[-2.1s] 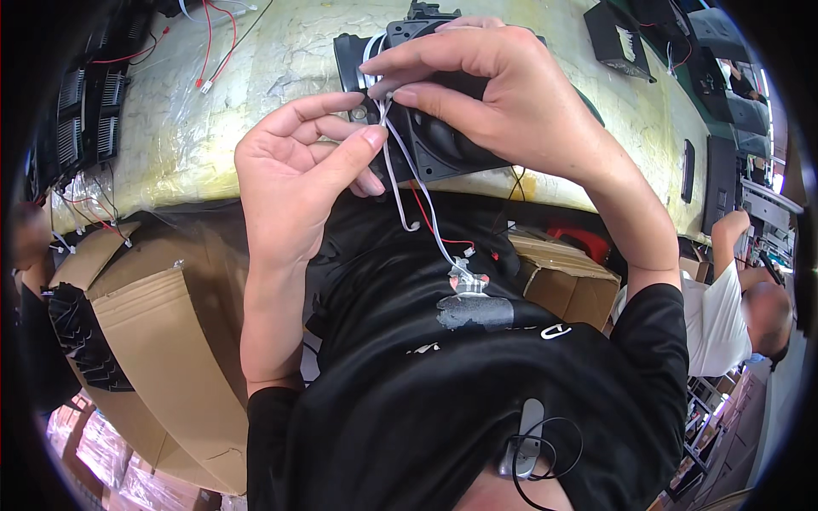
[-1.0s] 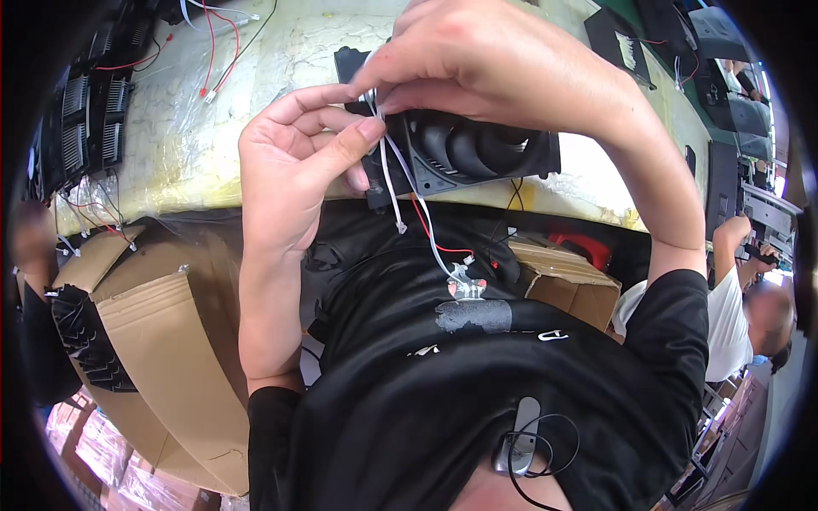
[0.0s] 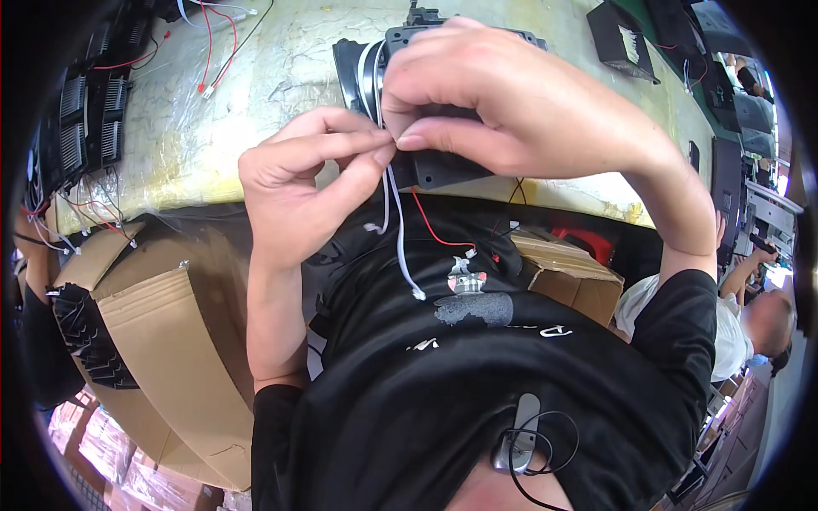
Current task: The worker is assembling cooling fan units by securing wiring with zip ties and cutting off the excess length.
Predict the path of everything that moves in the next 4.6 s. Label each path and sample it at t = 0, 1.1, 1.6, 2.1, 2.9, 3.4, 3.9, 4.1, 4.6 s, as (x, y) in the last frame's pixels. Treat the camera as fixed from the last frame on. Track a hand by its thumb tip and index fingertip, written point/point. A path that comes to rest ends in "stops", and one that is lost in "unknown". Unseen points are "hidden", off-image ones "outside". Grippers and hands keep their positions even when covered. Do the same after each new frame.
black cooling fan unit with wires: (441, 109) (447, 95) (447, 95) (447, 95) (447, 95) (456, 69) (249, 72) (219, 58) (187, 49)
green-handled cutting pliers: hidden (572, 111) (466, 134) (434, 139) (606, 119) stops
small white zip tie: (390, 138) (356, 123) (361, 127) (351, 121) hidden hidden hidden hidden hidden
left hand: (383, 153)/(388, 134) (340, 132)/(340, 122) (345, 131)/(345, 124) (336, 124)/(336, 120) (276, 192)/(274, 185) (264, 207)/(268, 213) (195, 209)/(194, 160) (226, 218)/(188, 199) (297, 229)/(244, 238)
right hand: (425, 142)/(420, 123) (589, 140)/(586, 98) (521, 132)/(508, 78) (516, 156)/(468, 110) (512, 165)/(516, 84) (490, 137)/(471, 45) (281, 129)/(216, 53) (218, 100)/(180, 56) (186, 12)/outside

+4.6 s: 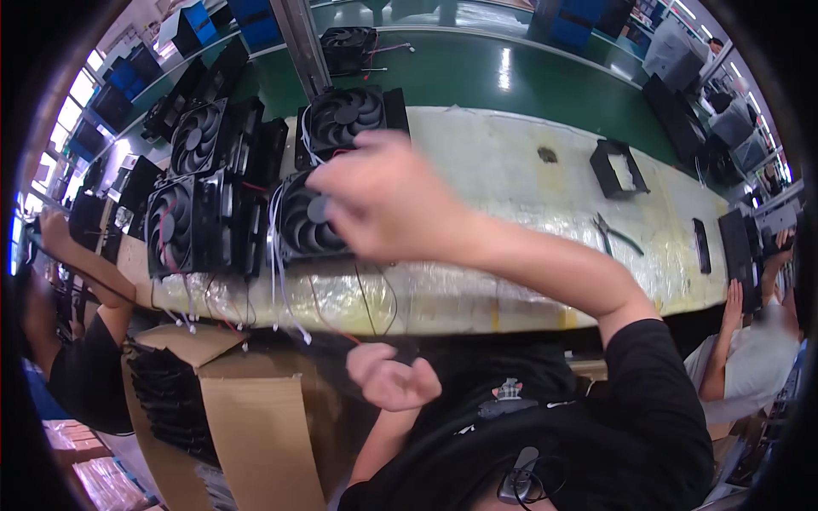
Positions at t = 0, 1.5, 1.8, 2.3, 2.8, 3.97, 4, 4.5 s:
black cooling fan unit with wires: (348, 49) (618, 151) (645, 232) (582, 269) (513, 224) (517, 231) stops
small white zip tie: hidden hidden hidden hidden hidden (633, 145) (625, 149) (516, 199)
left hand: (417, 358)/(386, 359) (598, 275)/(514, 82) (611, 316)/(564, 180) (513, 307)/(502, 283) (452, 204)/(435, 194) (445, 239)/(440, 224) (446, 240)/(441, 225) (455, 262)/(455, 243)
right hand: (343, 189)/(324, 159) (646, 190)/(619, 155) (658, 283)/(644, 226) (582, 312)/(585, 264) (517, 305)/(500, 283) (635, 142)/(628, 133) (632, 142)/(624, 131) (519, 167)/(504, 166)

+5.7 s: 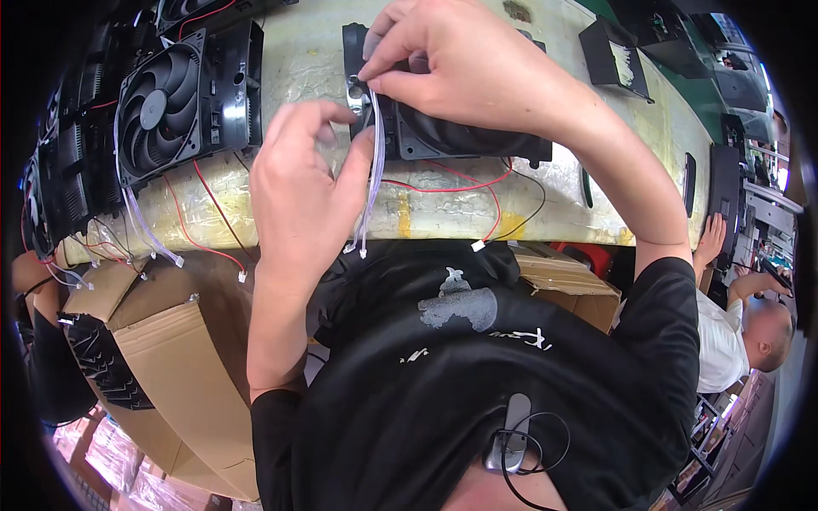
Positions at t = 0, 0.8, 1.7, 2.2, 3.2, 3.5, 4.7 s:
small white zip tie: (366, 89) (371, 96) (364, 99) (362, 96) (369, 97) (368, 91) (375, 106)
left hand: (357, 135)/(349, 119) (318, 107)/(365, 89) (341, 103)/(353, 94) (361, 112)/(356, 96) (369, 106)/(360, 85) (372, 105)/(350, 73) (373, 121)/(374, 100)
right hand: (402, 69)/(396, 62) (392, 74)/(397, 76) (388, 76)/(379, 73) (388, 80)/(381, 80) (389, 79)/(383, 79) (389, 73)/(383, 71) (391, 103)/(401, 95)

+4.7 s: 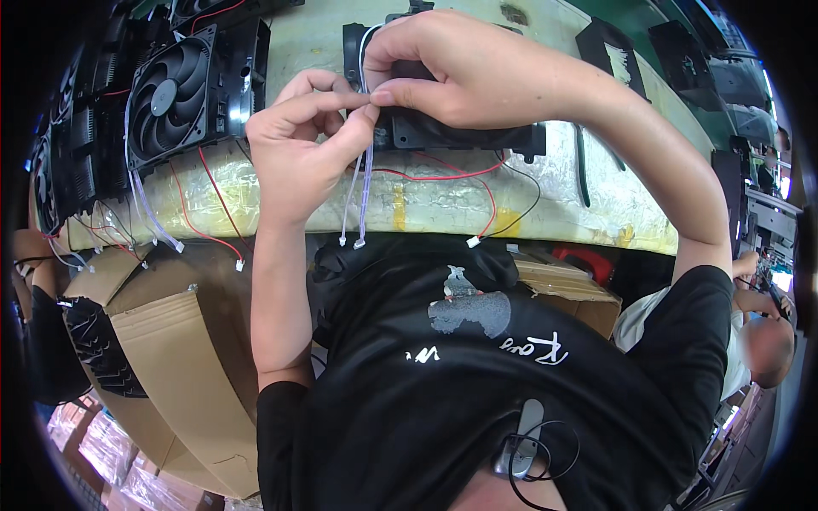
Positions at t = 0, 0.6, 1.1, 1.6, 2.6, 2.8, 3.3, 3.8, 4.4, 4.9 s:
black cooling fan unit with wires: (447, 89) (447, 89) (447, 89) (447, 89) (447, 89) (447, 89) (455, 80) outside outside outside
green-handled cutting pliers: (591, 164) (591, 164) (586, 141) (508, 140) (487, 112) (607, 124) (585, 139) stops
small white zip tie: (371, 100) (369, 98) (338, 100) (339, 100) hidden hidden hidden hidden hidden hidden
left hand: (369, 114)/(370, 95) (353, 110)/(357, 91) (346, 103)/(338, 92) (340, 104)/(333, 97) (266, 144)/(256, 133) (216, 321)/(207, 328) (300, 212)/(295, 192) (298, 184)/(290, 171) (280, 240)/(278, 233) (224, 293)/(225, 289)
right hand: (385, 96)/(395, 90) (419, 109)/(428, 86) (577, 167)/(609, 131) (557, 159)/(522, 97) (534, 130)/(504, 71) (598, 137)/(613, 121) (509, 75)/(509, 75) outside unknown

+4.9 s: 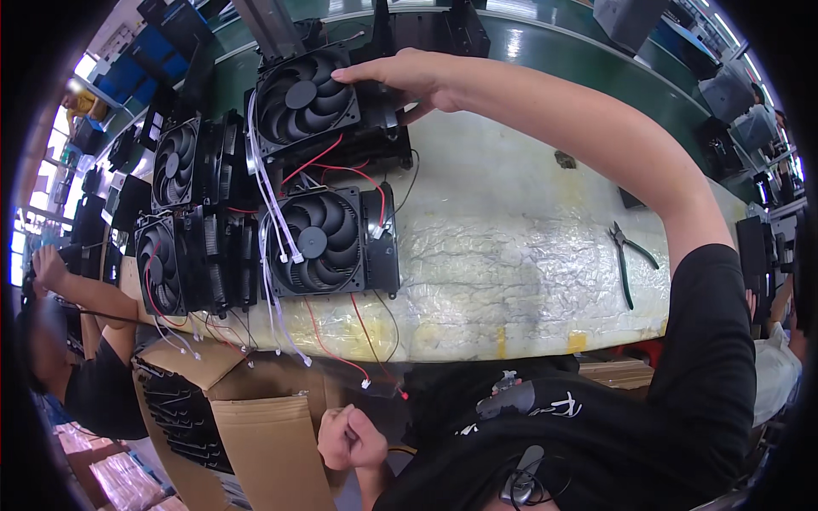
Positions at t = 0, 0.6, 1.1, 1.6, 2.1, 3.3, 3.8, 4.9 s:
black cooling fan unit with wires: (320, 102) (313, 117) (313, 117) (312, 108) (318, 96) (608, 199) (637, 206) (660, 151)
black plastic housing shell: (431, 31) (435, 52) (471, 48) (471, 48) (471, 48) hidden hidden (519, 57)
left hand: (350, 404)/(351, 402) (474, 325)/(472, 326) (472, 319)/(469, 321) (483, 314)/(478, 322) (476, 316)/(471, 320) (569, 201)/(578, 146) (600, 170)/(616, 139) (491, 21)/(469, 41)
right hand: (333, 77)/(358, 92) (481, 15)/(495, 46) (356, 80)/(364, 31) (342, 129)/(283, 101) (352, 116)/(300, 71) (674, 333)/(675, 320) (662, 265)/(663, 237) (709, 162)/(679, 148)

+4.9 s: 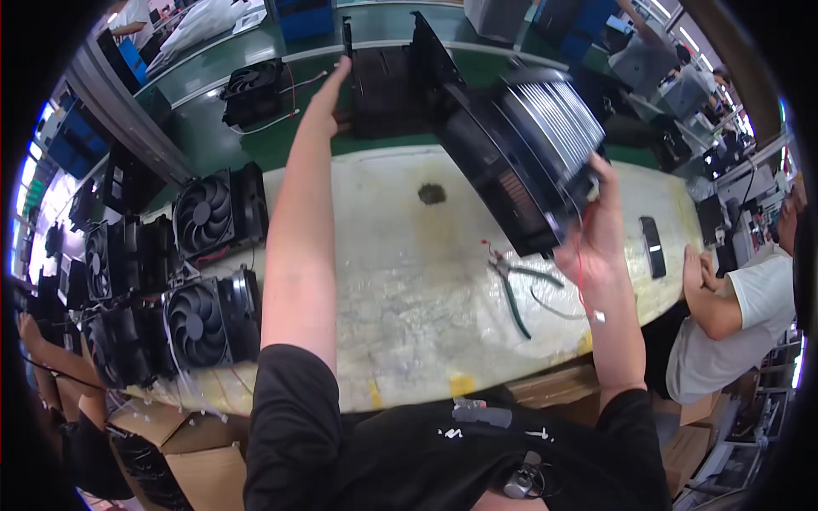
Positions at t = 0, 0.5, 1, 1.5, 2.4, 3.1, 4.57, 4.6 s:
black cooling fan unit with wires: (527, 160) (593, 288) (522, 431) (452, 388) (446, 371) (454, 361) (511, 43) (503, 44)
black plastic housing shell: (396, 84) (400, 108) (385, 295) (374, 285) (364, 302) (355, 308) (524, 83) (517, 84)
left hand: (348, 59)/(340, 82) (358, 68)/(356, 75) (337, 350)/(316, 313) (337, 353)/(352, 321) (322, 368)/(330, 320) (328, 345)/(330, 315) (486, 29)/(472, 19) (488, 38)/(475, 28)
right hand: (595, 156)/(549, 150) (673, 293)/(643, 263) (603, 428)/(558, 408) (526, 391)/(478, 374) (505, 381)/(480, 351) (496, 372)/(476, 344) (575, 34)/(540, 39) (568, 44)/(542, 47)

